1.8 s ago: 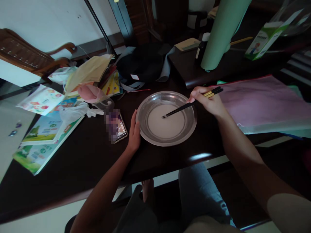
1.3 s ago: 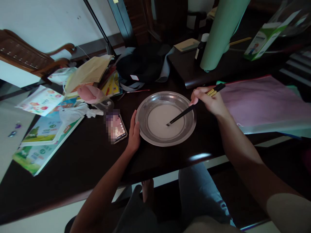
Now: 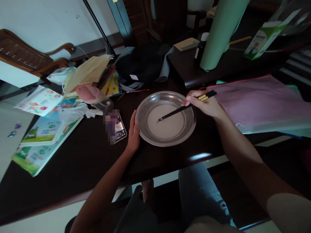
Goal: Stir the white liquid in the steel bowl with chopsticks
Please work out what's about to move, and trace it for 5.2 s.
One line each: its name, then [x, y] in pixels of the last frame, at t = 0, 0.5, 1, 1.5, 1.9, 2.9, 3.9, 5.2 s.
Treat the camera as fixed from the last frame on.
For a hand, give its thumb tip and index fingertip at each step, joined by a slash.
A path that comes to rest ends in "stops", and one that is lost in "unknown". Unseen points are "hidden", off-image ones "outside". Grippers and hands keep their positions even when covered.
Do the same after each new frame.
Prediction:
black chopsticks with gold bands: [187, 106] [194, 102] [197, 104] [191, 107] [195, 106] [193, 101] [189, 108] [187, 106]
right hand: [188, 96]/[187, 105] [193, 92]/[191, 103] [194, 90]/[194, 103] [190, 94]/[189, 105] [192, 92]/[191, 104] [192, 91]/[191, 103] [188, 96]/[188, 106] [188, 96]/[187, 105]

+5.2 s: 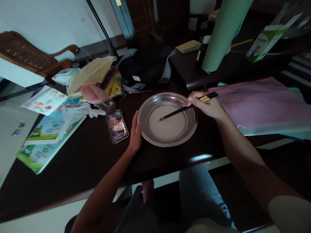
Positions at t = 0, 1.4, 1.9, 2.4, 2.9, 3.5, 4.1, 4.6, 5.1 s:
black chopsticks with gold bands: [189, 107] [197, 107] [189, 109] [193, 104] [198, 104] [188, 108] [199, 104] [195, 108] [187, 110]
right hand: [190, 97]/[189, 106] [194, 94]/[193, 106] [189, 99]/[188, 108] [192, 96]/[190, 105] [194, 92]/[194, 105] [188, 99]/[188, 108] [195, 92]/[194, 105] [192, 96]/[191, 108] [188, 101]/[187, 109]

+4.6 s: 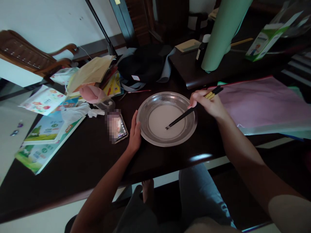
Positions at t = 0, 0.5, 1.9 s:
black chopsticks with gold bands: [194, 108] [187, 110] [193, 102]
right hand: [191, 95]/[191, 107] [187, 101]/[187, 108] [192, 93]/[190, 103]

